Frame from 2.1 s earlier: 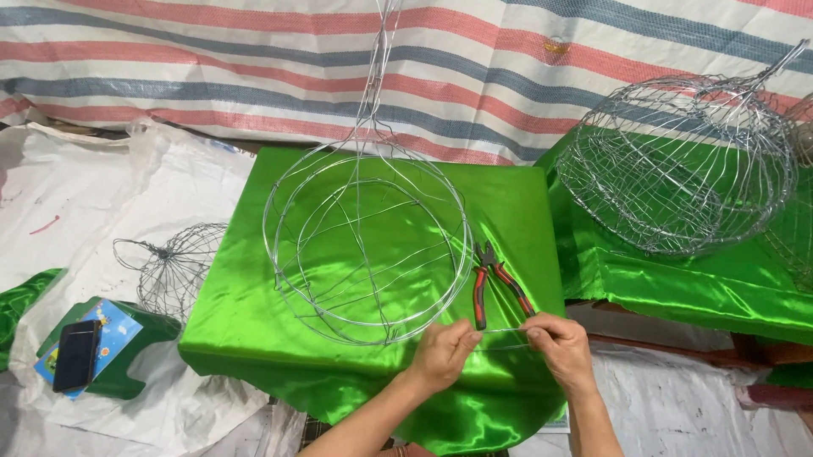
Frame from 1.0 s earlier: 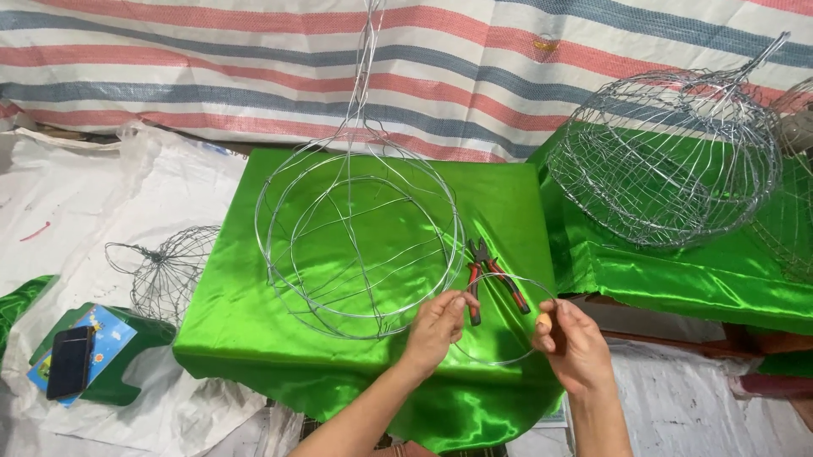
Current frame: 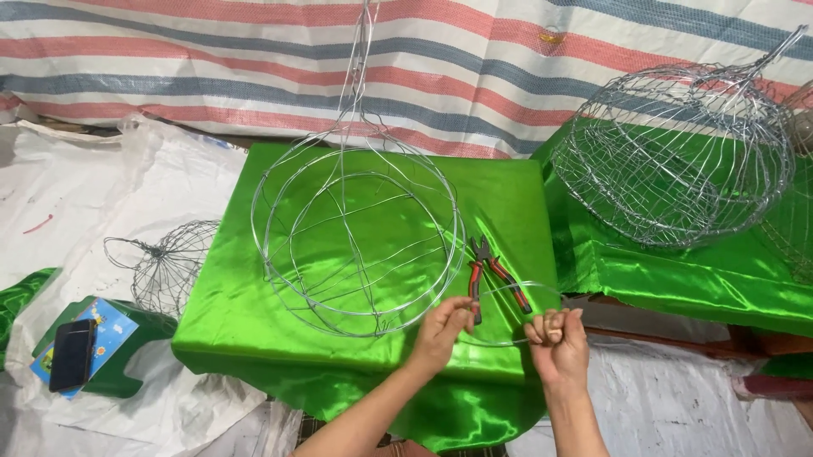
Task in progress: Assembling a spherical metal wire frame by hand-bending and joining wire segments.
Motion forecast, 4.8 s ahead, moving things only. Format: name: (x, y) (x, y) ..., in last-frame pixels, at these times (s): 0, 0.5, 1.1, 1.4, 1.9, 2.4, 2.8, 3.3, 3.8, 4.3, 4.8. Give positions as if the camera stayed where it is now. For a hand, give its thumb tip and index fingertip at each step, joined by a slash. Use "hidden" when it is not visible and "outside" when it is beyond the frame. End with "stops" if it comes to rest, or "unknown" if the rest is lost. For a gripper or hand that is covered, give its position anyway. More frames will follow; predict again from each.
small wire ring: (511, 314) (515, 321) (512, 331) (509, 328) (502, 336) (505, 334) (510, 339) (511, 334) (525, 315) (528, 307) (511, 293)
left hand: (467, 311)/(476, 312) (465, 300)/(479, 304) (468, 311)/(483, 318) (492, 308)/(502, 310) (472, 324)/(478, 330) (472, 338)/(478, 334) (482, 348)/(484, 341) (484, 350)/(482, 342) (459, 296)/(471, 291) (451, 277)/(453, 313) (435, 260)/(430, 289)
right hand: (580, 306)/(560, 331) (590, 309)/(566, 304) (576, 328)/(562, 315) (557, 314)/(549, 326) (538, 325)/(525, 321) (543, 332)/(542, 333) (523, 340)/(533, 346) (523, 339)/(534, 347) (544, 354)/(543, 361) (592, 332)/(566, 331) (584, 321)/(546, 331)

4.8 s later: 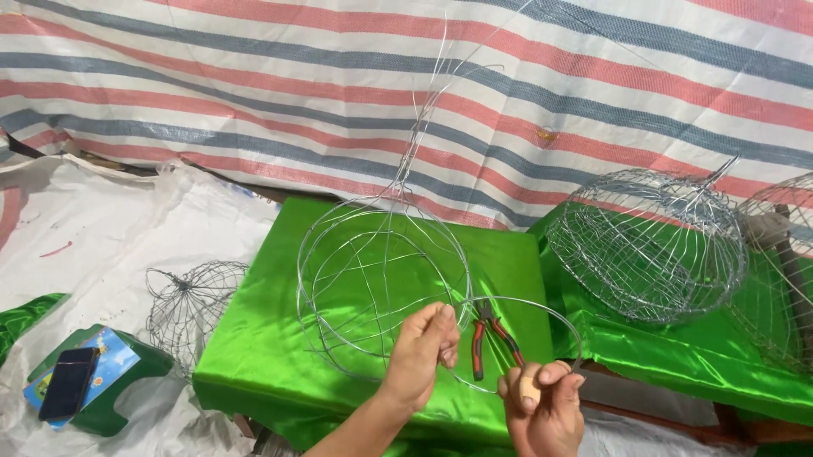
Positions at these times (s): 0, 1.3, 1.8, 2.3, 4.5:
small wire ring: (514, 345) (421, 224) (407, 221) (472, 188) outside
partly built spherical wire frame: (384, 284) (384, 284) (384, 284) (384, 284) (407, 286)
left hand: (451, 311)/(445, 336) (363, 226)/(370, 208) (358, 221)/(361, 211) (373, 170)/(379, 151) (519, 137)/(520, 149)
right hand: (577, 376)/(544, 382) (482, 235)/(470, 223) (461, 223)/(451, 217) (528, 204)/(519, 193) outside

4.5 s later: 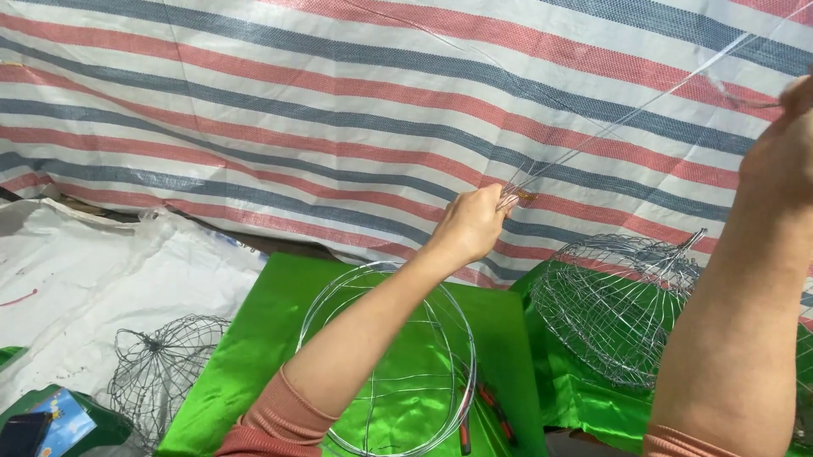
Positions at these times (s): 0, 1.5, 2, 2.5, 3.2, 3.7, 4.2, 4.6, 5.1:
small wire ring: (756, 76) (402, 301) (404, 303) (394, 301) (402, 302) (390, 322) (394, 313) (394, 295) (402, 290)
left hand: (502, 208)/(503, 220) (365, 284)/(376, 258) (354, 287)/(376, 265) (354, 281)/(357, 262) (379, 443)/(366, 388) (384, 400)/(378, 383) (354, 334)/(351, 310) (360, 304)/(361, 283) (369, 305)/(370, 291)
right hand: (800, 88)/(798, 105) (404, 350)/(408, 343) (400, 267)/(433, 238) (377, 291)/(395, 249) (374, 302)/(396, 250) (363, 347)/(392, 253) (363, 333)/(398, 248) (380, 297)/(399, 234) (403, 271)/(413, 237)

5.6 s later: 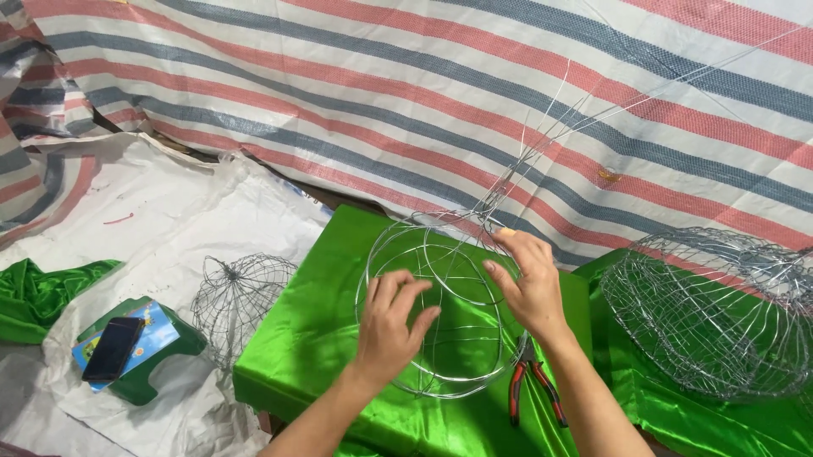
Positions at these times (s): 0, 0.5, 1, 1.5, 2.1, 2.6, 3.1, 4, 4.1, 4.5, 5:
small wire ring: (470, 260) (468, 264) (478, 264) (483, 265) (481, 260) (480, 260) (479, 249) (471, 234) (481, 247) (477, 267) (482, 277)
left hand: (438, 309)/(428, 285) (461, 336)/(469, 309) (465, 338)/(478, 328) (467, 332)/(475, 311) (462, 357)/(451, 364) (465, 330)/(471, 327) (463, 304)/(474, 291) (467, 293)/(469, 263) (461, 303)/(455, 267) (469, 351)/(469, 326) (475, 358)/(471, 343)
right hand: (484, 265)/(493, 236) (482, 310)/(472, 303) (473, 309)/(474, 299) (468, 313)/(469, 301) (474, 305)/(480, 300) (470, 307)/(475, 301) (482, 288)/(483, 291) (511, 253)/(515, 250) (480, 287)/(480, 286) (468, 323)/(468, 311) (474, 327)/(475, 330)

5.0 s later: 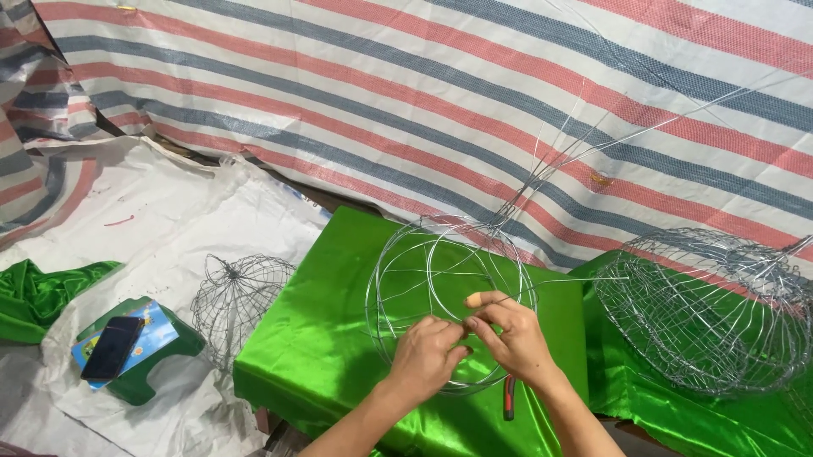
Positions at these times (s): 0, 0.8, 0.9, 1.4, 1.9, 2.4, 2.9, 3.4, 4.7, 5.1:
left hand: (469, 353)/(465, 338) (480, 363)/(471, 356) (479, 364)/(469, 358) (474, 342)/(463, 301) (470, 331)/(459, 339) (475, 334)/(459, 336) (476, 337)/(463, 339) (478, 341)/(462, 345) stops
right hand: (468, 322)/(469, 325) (467, 305)/(468, 323) (466, 308)/(473, 328) (463, 308)/(467, 325) (476, 335)/(478, 285) (478, 302)/(481, 261) (483, 255)/(493, 236) (473, 275)/(486, 262) (509, 336)/(516, 319) (502, 317)/(488, 303)

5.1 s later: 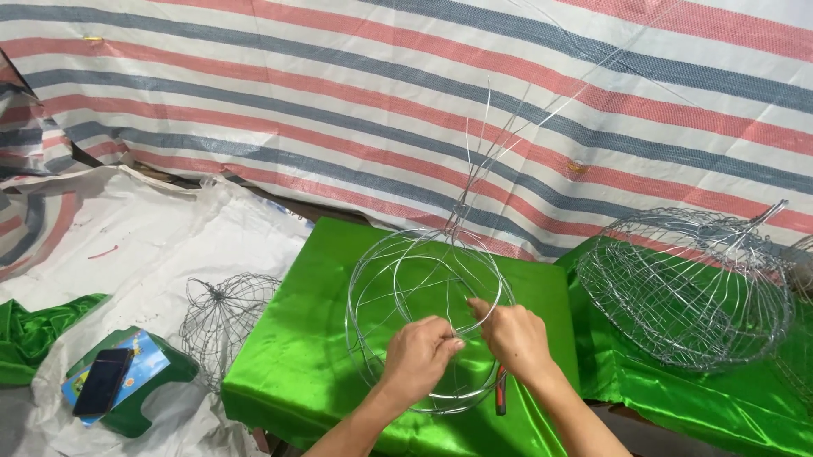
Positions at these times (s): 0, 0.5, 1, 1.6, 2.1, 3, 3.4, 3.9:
left hand: (459, 344)/(449, 351) (461, 337)/(452, 346) (459, 338)/(459, 342) (457, 336)/(458, 338) (457, 341)/(458, 353) (459, 359)/(447, 368) (469, 354)/(453, 374) (447, 337)/(453, 329)
right hand: (488, 315)/(474, 302) (529, 396)/(511, 400) (527, 414)/(508, 394) (469, 402)/(466, 389) (479, 390)/(460, 389) (456, 265)/(443, 270) (444, 266)/(428, 269) (522, 367)/(532, 385)

